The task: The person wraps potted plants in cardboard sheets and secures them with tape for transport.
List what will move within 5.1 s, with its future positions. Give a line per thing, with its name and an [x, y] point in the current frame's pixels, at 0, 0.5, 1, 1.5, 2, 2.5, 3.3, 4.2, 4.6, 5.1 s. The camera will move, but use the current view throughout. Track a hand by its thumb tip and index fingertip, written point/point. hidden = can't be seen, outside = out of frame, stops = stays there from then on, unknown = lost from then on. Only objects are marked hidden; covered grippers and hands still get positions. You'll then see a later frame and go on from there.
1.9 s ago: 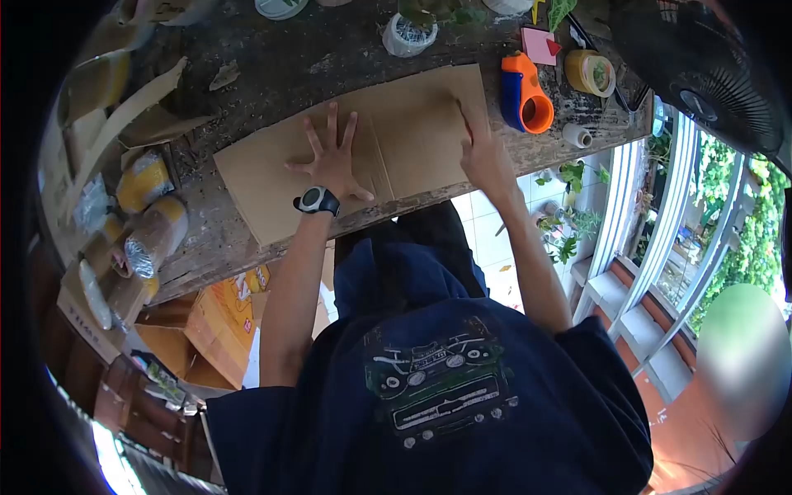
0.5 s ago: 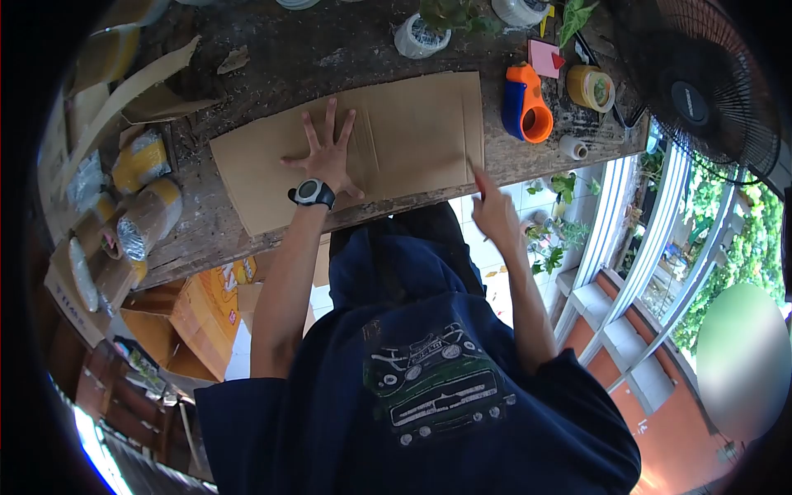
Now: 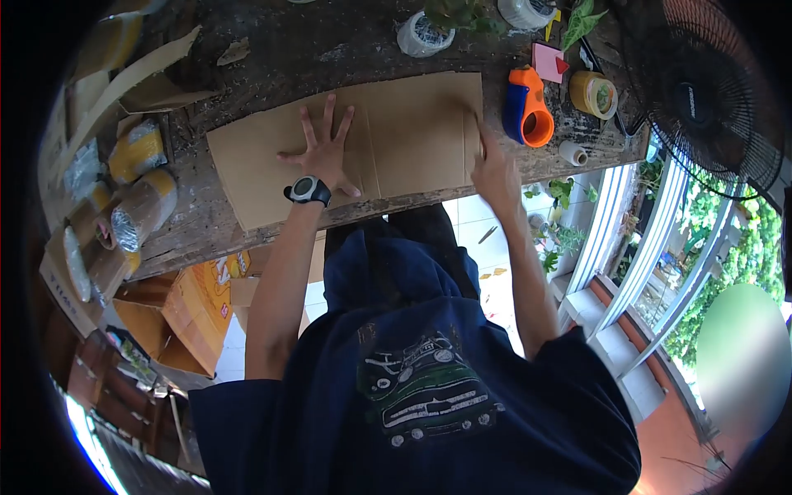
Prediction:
flat brown cardboard sheet: [356, 144] [356, 144] [356, 144] [356, 163] [81, 196] [339, 175] [349, 138] stops
red utility knife: [480, 139] [489, 97] [492, 236] [503, 234] [515, 219] [511, 219] [336, 145] [366, 245] [349, 181] [348, 150]
left hand: [352, 194]/[352, 108] [351, 195]/[351, 109] [354, 196]/[352, 110] [343, 165]/[336, 106] [194, 326]/[171, 309] [350, 229]/[352, 220] [328, 195]/[299, 106] stops
right hand: [483, 155]/[483, 127] [486, 107]/[489, 79] [488, 253]/[495, 225] [494, 247]/[510, 219] [497, 232]/[509, 221] [495, 218]/[498, 214] [338, 169]/[341, 122] [371, 261]/[370, 218] [355, 206]/[355, 163] [356, 179]/[354, 132]

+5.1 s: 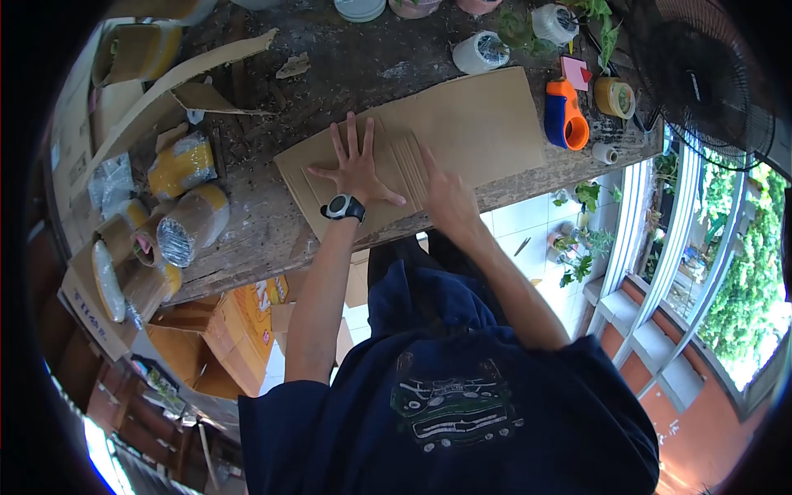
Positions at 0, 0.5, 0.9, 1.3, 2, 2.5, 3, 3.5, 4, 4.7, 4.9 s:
flat brown cardboard sheet: [415, 146] [415, 146] [415, 146] [415, 146] [415, 146] [415, 146] [392, 168] stops
red utility knife: [423, 158] [427, 135] [436, 129] [467, 192] [446, 114] [457, 112] [505, 179] [439, 129] [455, 123] [482, 200] [485, 164]
left hand: [400, 202]/[371, 117] [397, 202]/[371, 117] [397, 203]/[370, 118] [397, 205]/[372, 120] [396, 207]/[373, 122] [396, 205]/[372, 121] [374, 214]/[350, 132] [424, 197]/[409, 114] stops
right hand: [432, 186]/[428, 142] [437, 165]/[432, 126] [443, 153]/[437, 114] [474, 213]/[466, 174] [458, 145]/[451, 104] [469, 143]/[461, 104] [503, 201]/[508, 161] [444, 154]/[442, 118] [462, 146]/[458, 115] [491, 224]/[486, 195] [492, 185]/[488, 153]

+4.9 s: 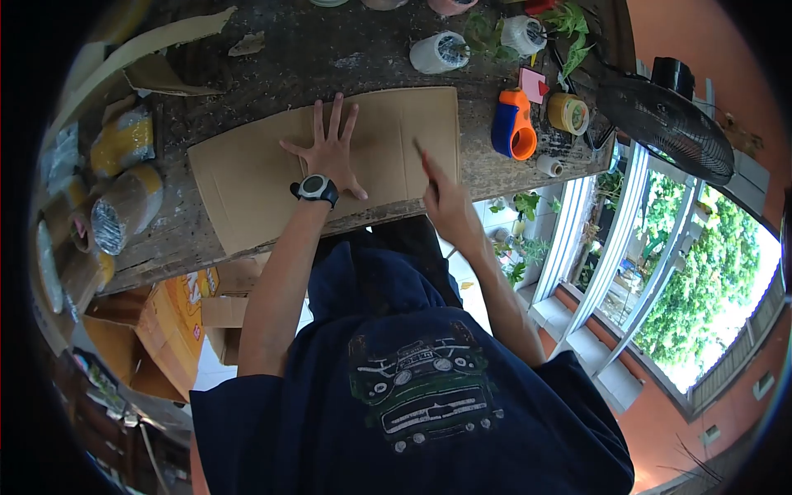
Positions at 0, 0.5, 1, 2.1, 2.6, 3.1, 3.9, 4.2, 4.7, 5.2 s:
flat brown cardboard sheet: [328, 160] [328, 160] [328, 160] [328, 160] [328, 160] [328, 160] [328, 160] [328, 160] [331, 157] [332, 175]
red utility knife: [426, 166] [435, 152] [444, 152] [457, 114] [469, 119] [477, 171] [457, 127] [463, 240] [486, 118] [486, 118]
left hand: [357, 198]/[355, 106] [356, 198]/[356, 107] [358, 198]/[357, 106] [359, 201]/[356, 109] [358, 200]/[354, 109] [358, 198]/[355, 107] [359, 198]/[357, 108] [358, 198]/[356, 107] [263, 206]/[202, 208] [246, 263]/[231, 253]
right hand: [430, 187]/[430, 154] [440, 173]/[440, 137] [449, 171]/[449, 137] [463, 136]/[460, 105] [469, 137]/[467, 110] [478, 188]/[475, 158] [458, 144]/[462, 114] [468, 254]/[464, 228] [475, 144]/[485, 111] [461, 162]/[464, 141]

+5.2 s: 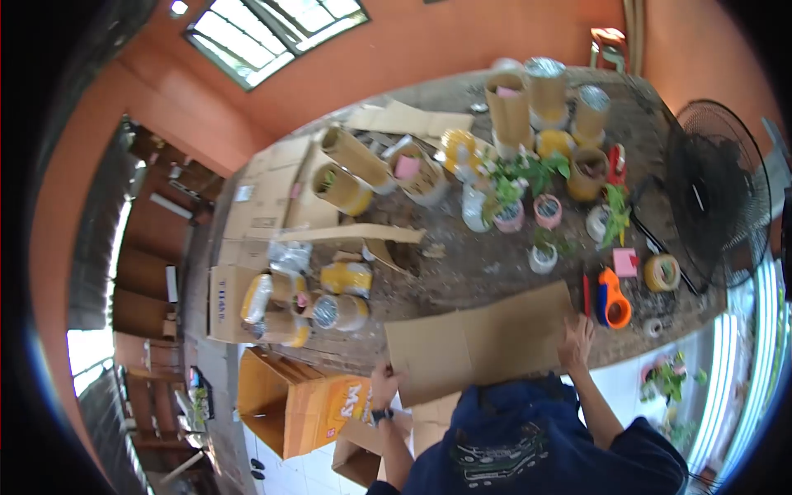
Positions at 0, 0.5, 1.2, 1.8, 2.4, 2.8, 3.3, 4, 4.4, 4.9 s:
flat brown cardboard sheet: [480, 343] [423, 373] [488, 339] [479, 317] [457, 300] [457, 308] [458, 307] [449, 308] [447, 304] [447, 298]
left hand: [406, 374]/[398, 365] [383, 428]/[368, 428] [494, 424]/[485, 414] [498, 385]/[495, 383] [471, 362]/[467, 362] [467, 365]/[464, 360] [466, 362]/[464, 360] [457, 360]/[455, 352] [455, 356]/[455, 346] [449, 345]/[449, 338]
right hand: [565, 334]/[568, 317] [452, 444]/[431, 414] [521, 409]/[507, 399] [521, 379]/[512, 370] [487, 356]/[488, 347] [496, 359]/[503, 355] [498, 361]/[503, 351] [477, 354]/[478, 342] [480, 355]/[482, 347] [479, 350]/[479, 339]

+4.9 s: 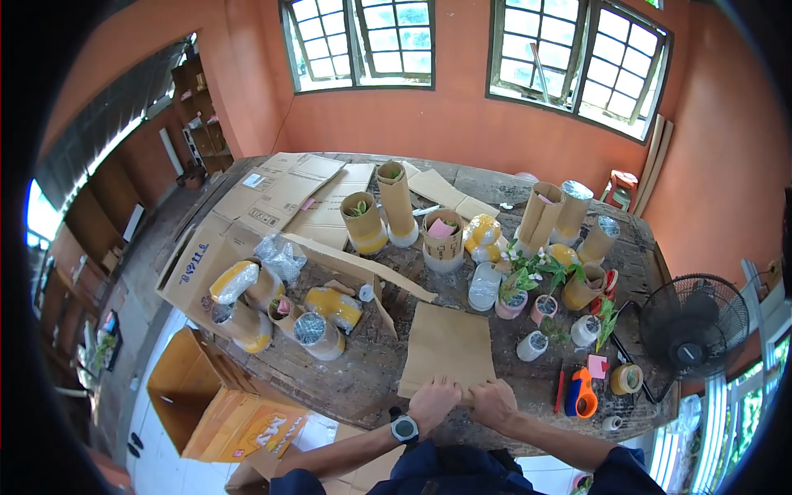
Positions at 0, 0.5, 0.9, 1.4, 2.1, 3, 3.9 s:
flat brown cardboard sheet: [447, 355] [448, 359] [443, 362] [438, 372] [447, 384] [450, 384] [451, 400]
left hand: [445, 397]/[447, 391] [445, 398]/[449, 391] [440, 398]/[446, 385] [443, 397]/[449, 384] [438, 395]/[444, 379] [435, 389]/[439, 376] [440, 408]/[441, 398]
right hand: [471, 409]/[475, 398] [476, 408]/[474, 391] [466, 401]/[459, 382] [469, 405]/[465, 390] [473, 400]/[470, 391] [466, 397]/[460, 378] [462, 409]/[462, 390]

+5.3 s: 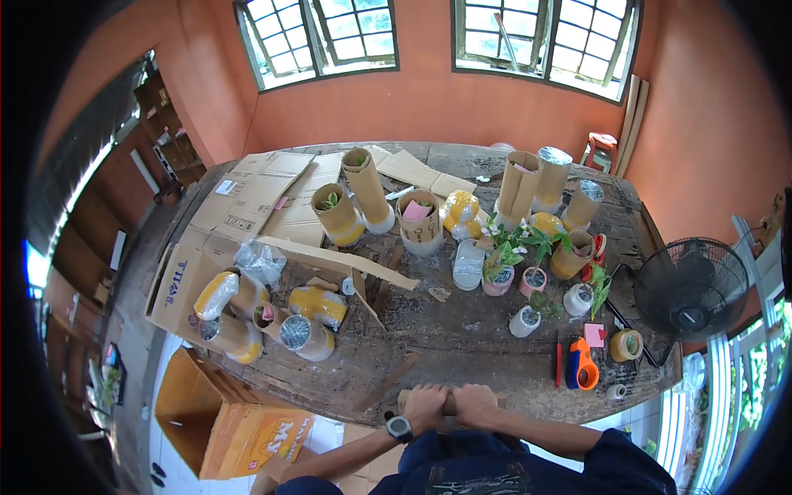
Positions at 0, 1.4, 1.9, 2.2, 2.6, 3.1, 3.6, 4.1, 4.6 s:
flat brown cardboard sheet: [450, 402] [447, 414] [439, 384] [440, 373] [459, 360] [450, 351] [429, 387] [440, 376] [456, 365]
small plant in white wrapped pot: [525, 322] [525, 322] [525, 322] [525, 322] [525, 322] [525, 322] [525, 322] [529, 325] [400, 421]
left hand: [440, 411]/[443, 396] [444, 424]/[448, 406] [440, 400]/[456, 370] [463, 437]/[474, 382] [433, 417]/[408, 401] [367, 412]/[348, 403] [357, 427]/[340, 408] [367, 407]/[364, 397] [366, 406]/[386, 398]
right hand: [462, 416]/[461, 403] [456, 432]/[461, 410] [451, 409]/[464, 394] [478, 372]/[479, 367] [507, 352]/[500, 347] [545, 343]/[545, 327] [506, 362]/[530, 336] [517, 326]/[533, 311] [395, 425]/[405, 406]

